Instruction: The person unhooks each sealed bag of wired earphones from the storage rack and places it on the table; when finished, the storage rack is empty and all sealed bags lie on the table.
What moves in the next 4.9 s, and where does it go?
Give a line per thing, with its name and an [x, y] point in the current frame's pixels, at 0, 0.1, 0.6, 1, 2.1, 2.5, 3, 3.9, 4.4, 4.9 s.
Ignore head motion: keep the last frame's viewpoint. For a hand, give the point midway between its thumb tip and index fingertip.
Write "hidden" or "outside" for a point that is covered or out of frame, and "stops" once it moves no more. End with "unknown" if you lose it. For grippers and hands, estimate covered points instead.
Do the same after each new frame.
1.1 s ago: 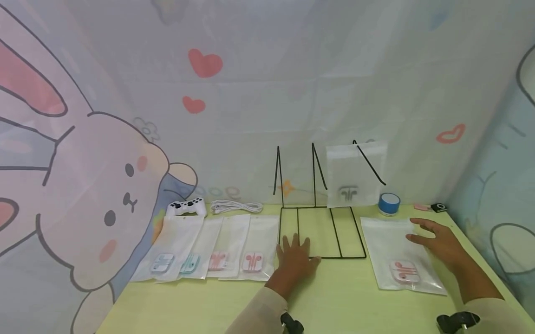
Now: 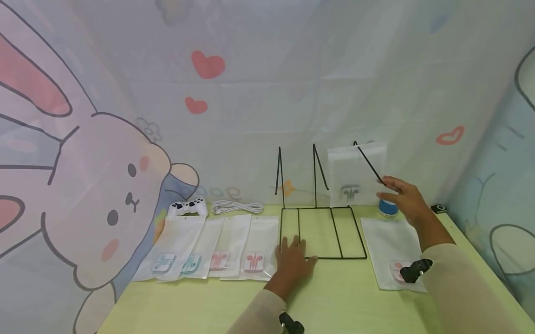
sealed bag of black earphones: [357, 174] [357, 174] [355, 176] [359, 174] [361, 181] [371, 183] [381, 190] [392, 204] [400, 213] [406, 221]
right hand: [370, 184] [368, 183] [363, 182] [363, 180] [359, 188] [370, 191] [381, 197] [396, 212] [403, 221] [411, 231]

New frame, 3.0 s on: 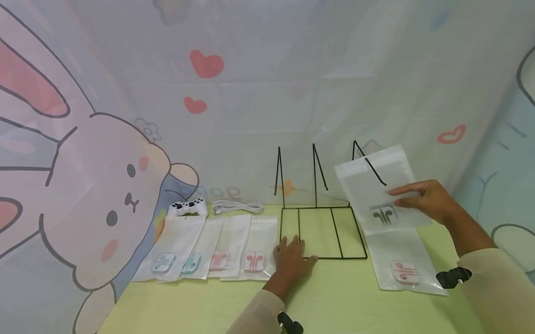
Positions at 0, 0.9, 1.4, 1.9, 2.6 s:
sealed bag of black earphones: [382, 190] [393, 204] [401, 213] [407, 221] [412, 235]
right hand: [382, 197] [397, 212] [404, 221] [412, 231] [416, 239]

